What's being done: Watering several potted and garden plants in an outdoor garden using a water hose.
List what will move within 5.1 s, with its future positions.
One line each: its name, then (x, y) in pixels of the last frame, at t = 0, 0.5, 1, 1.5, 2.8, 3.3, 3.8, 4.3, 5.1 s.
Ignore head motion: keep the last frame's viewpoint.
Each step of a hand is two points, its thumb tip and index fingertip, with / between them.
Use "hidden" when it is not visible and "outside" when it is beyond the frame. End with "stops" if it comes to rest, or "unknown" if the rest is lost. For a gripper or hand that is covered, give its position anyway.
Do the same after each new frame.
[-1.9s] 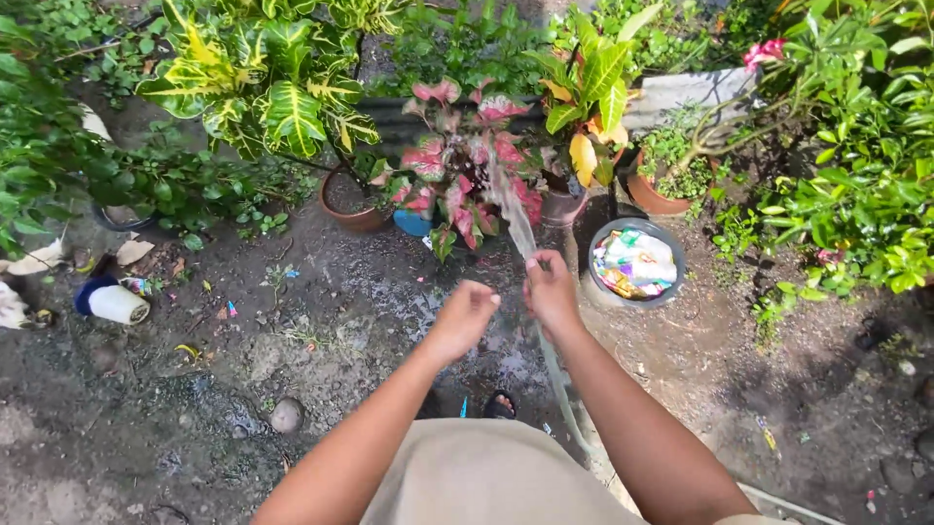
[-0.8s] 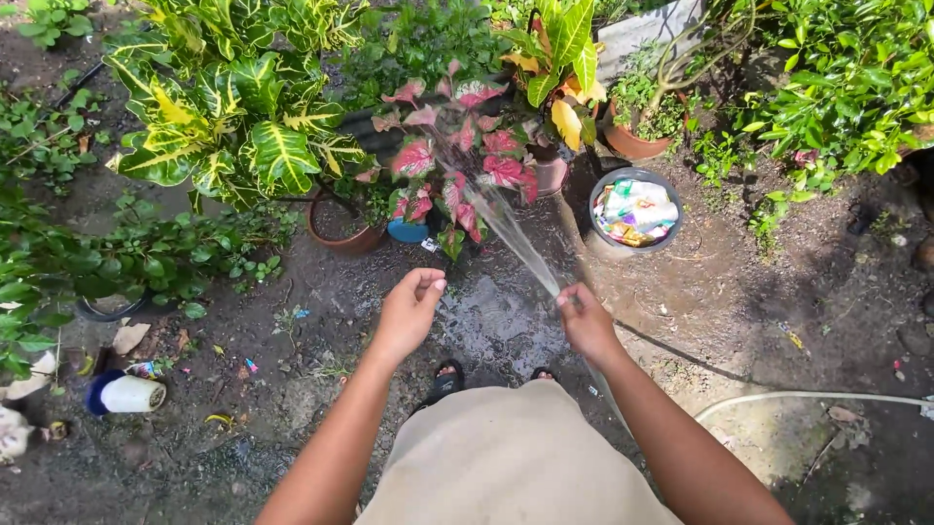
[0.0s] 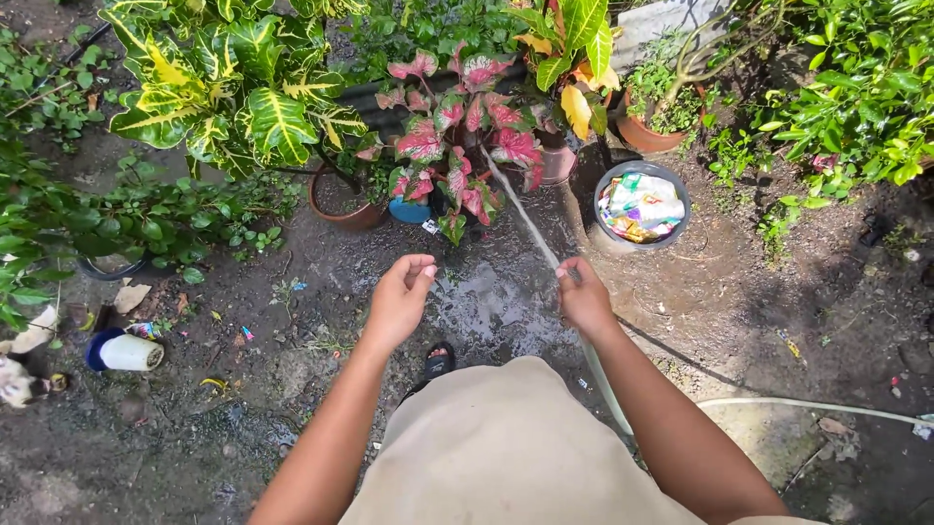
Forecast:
pale green garden hose: (604, 386) (603, 383) (602, 382) (601, 386) (604, 388) (603, 388) (602, 387) (602, 386) (633, 380)
right hand: (557, 272)/(558, 273) (551, 276)/(551, 277) (554, 273)/(554, 274) (548, 277)/(548, 279) (561, 282)/(563, 284) (557, 285)/(558, 288) (557, 284)/(557, 288) (555, 284)/(557, 287) (663, 266)/(665, 270)

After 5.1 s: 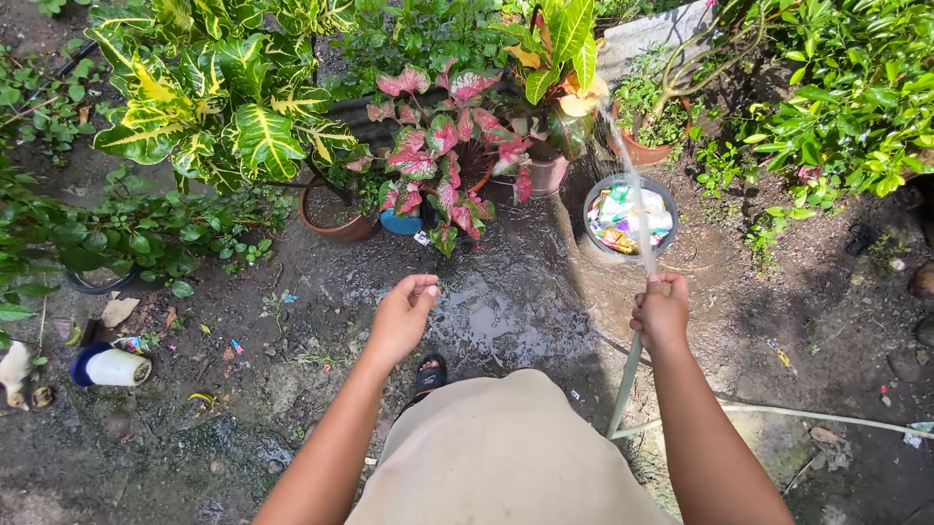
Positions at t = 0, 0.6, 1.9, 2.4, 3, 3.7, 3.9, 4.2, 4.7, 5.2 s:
pale green garden hose: (625, 389) (639, 397) (687, 400) (690, 401) (690, 402) (693, 400) (691, 399) stops
left hand: (433, 291)/(436, 280) (469, 281)/(471, 272) (550, 294)/(550, 283) (556, 294)/(554, 283) stops
right hand: (651, 275)/(653, 280) (684, 286)/(687, 291) (728, 294)/(731, 298) (739, 296)/(738, 300) (737, 295)/(738, 300) (726, 289)/(725, 294) (726, 288)/(727, 293) (729, 289)/(731, 292) (730, 288)/(730, 292) (733, 282)/(735, 285)

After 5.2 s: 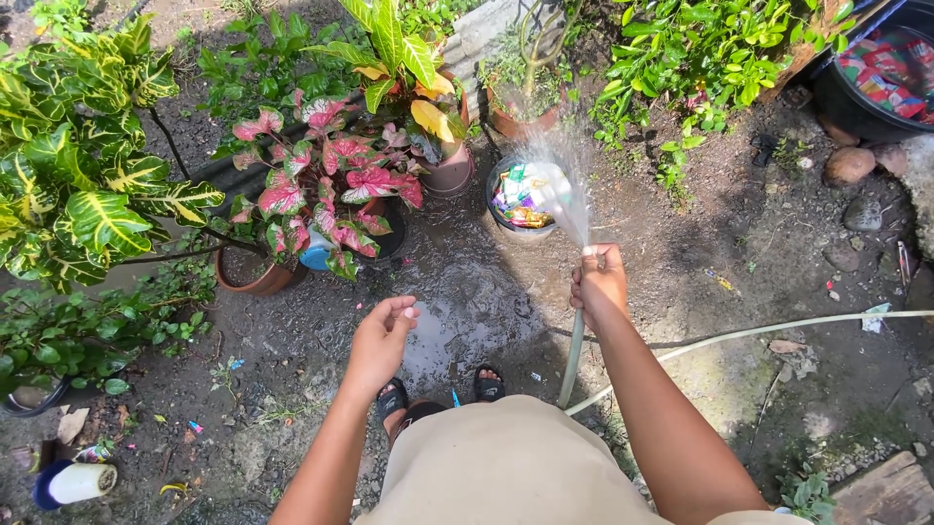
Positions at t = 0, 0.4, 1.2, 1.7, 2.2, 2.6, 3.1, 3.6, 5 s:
pale green garden hose: (571, 369) (572, 365) (555, 364) (538, 373) (524, 375) (493, 386) (567, 383) (497, 474) (484, 382)
left hand: (410, 313)/(414, 301) (411, 313)/(413, 301) (411, 311)/(414, 299) (417, 314)/(419, 300) (444, 306)/(449, 292) (370, 296)/(351, 280) (271, 378)/(244, 366) (207, 432)/(184, 413) (196, 459)/(190, 437)
right hand: (584, 250)/(587, 253) (588, 242)/(589, 245) (536, 245)/(540, 250) (491, 268)/(494, 271) (457, 275)/(459, 276) (404, 302)/(409, 299) (338, 361)/(344, 356) (285, 434)/(290, 429) (365, 292)/(374, 291)

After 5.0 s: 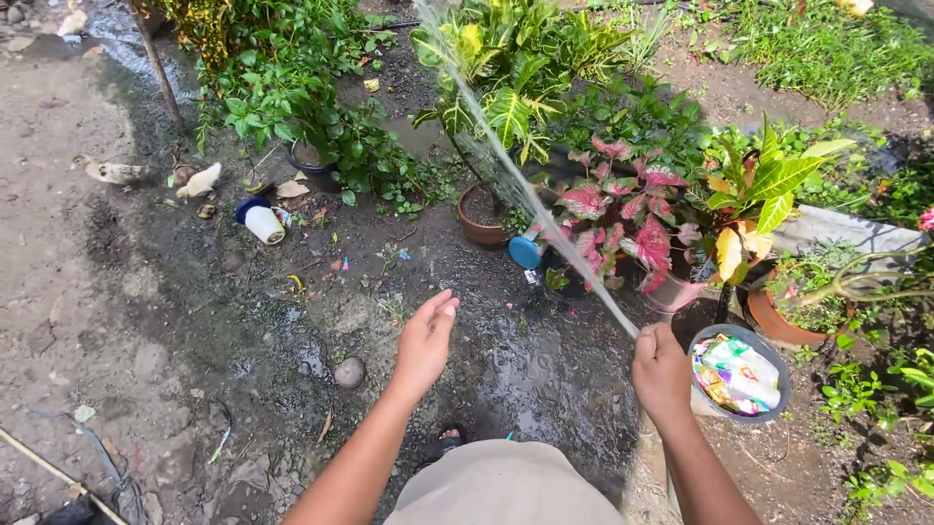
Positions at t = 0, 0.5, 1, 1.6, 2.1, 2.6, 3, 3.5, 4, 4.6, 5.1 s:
pale green garden hose: (673, 489) (650, 474) (642, 470) (637, 479) (633, 483) (626, 480) (625, 474) (632, 473) (636, 477) (635, 475) (647, 476)
left hand: (448, 311)/(449, 293) (449, 313)/(448, 296) (440, 317)/(439, 300) (441, 324)/(439, 307) (439, 325)/(436, 307) (437, 326)/(433, 308) (438, 328)/(434, 308) (448, 322)/(445, 303) stops
right hand: (648, 332)/(644, 337) (613, 348)/(611, 353) (601, 350)/(599, 357) (597, 353)/(597, 356) (590, 355)/(591, 357) (584, 359)/(584, 361) (590, 355)/(587, 356) (604, 348)/(598, 354) (603, 348)/(599, 352) (607, 351)/(598, 357) (599, 350)/(593, 355)

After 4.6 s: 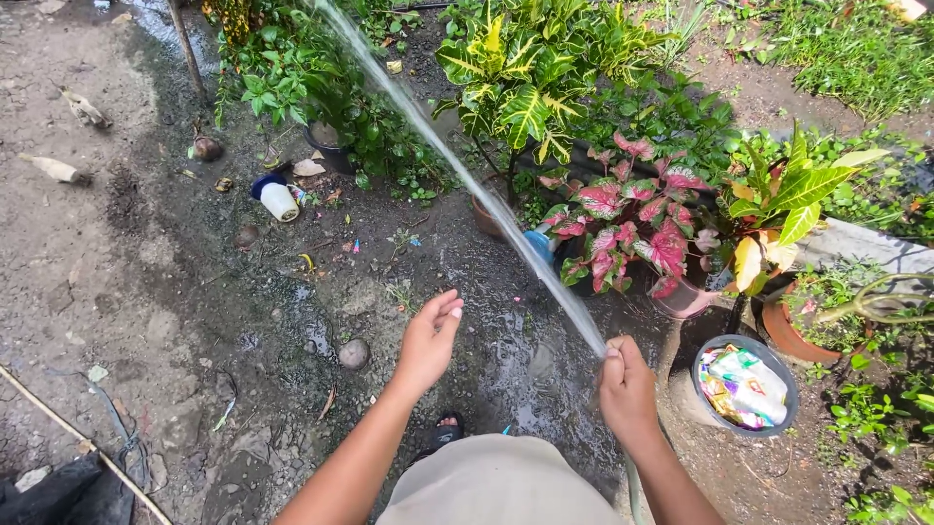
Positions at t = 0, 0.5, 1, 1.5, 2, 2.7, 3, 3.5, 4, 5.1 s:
pale green garden hose: (632, 478) (644, 481) (645, 481) (645, 468) (643, 470) (648, 472) (650, 465) (644, 468) (641, 474) (632, 486)
left hand: (456, 312)/(455, 293) (458, 313)/(455, 293) (446, 306)/(419, 277) (451, 305)/(430, 278) (452, 309)/(435, 283) (454, 320)/(434, 290) (459, 315)/(440, 283) (459, 313)/(444, 280) (461, 312)/(449, 281) (469, 314)/(462, 284)
right hand: (613, 351)/(603, 357) (605, 350)/(598, 355) (594, 353)/(590, 354) (621, 340)/(617, 342) (608, 346)/(602, 351) (606, 348)/(600, 352) (623, 339)/(617, 344) (632, 340)/(624, 344) (633, 340)/(626, 349) (618, 352)/(612, 359)

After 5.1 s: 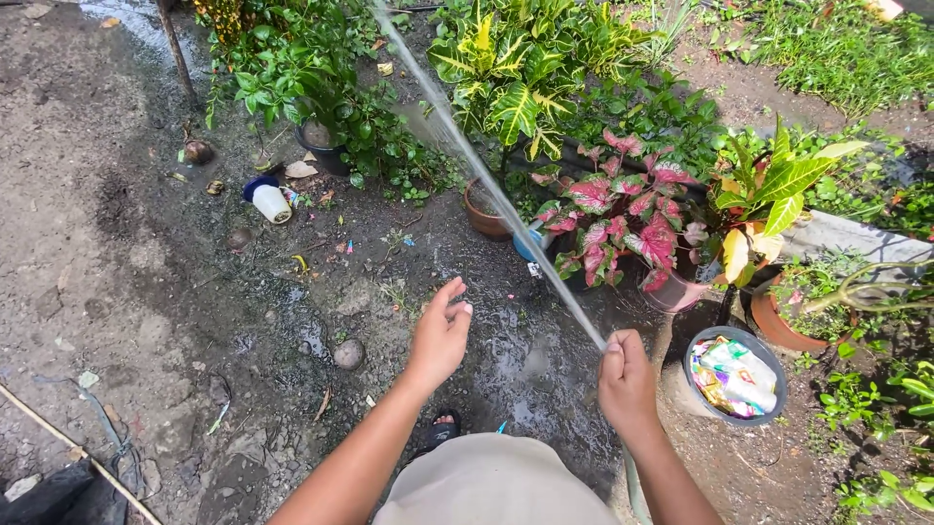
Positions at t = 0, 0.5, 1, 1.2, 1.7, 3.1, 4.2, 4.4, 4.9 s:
pale green garden hose: (630, 474) (631, 468) (666, 453) (669, 441) (695, 454) (733, 471) (747, 476) (745, 476) (716, 469)
left hand: (466, 310)/(458, 280) (470, 311)/(461, 283) (459, 310)/(450, 281) (461, 309)/(451, 279) (457, 308)/(451, 280) (497, 317)/(494, 288) (513, 319)/(509, 292) (518, 317)/(513, 290) (536, 304)/(535, 282)
right hand: (614, 344)/(608, 350) (630, 337)/(623, 343) (707, 332)/(705, 334) (694, 322)/(704, 321) (726, 323)/(735, 319) (850, 373)/(851, 379) (884, 388)/(884, 394) (867, 379)/(867, 385) (766, 348)/(768, 350)

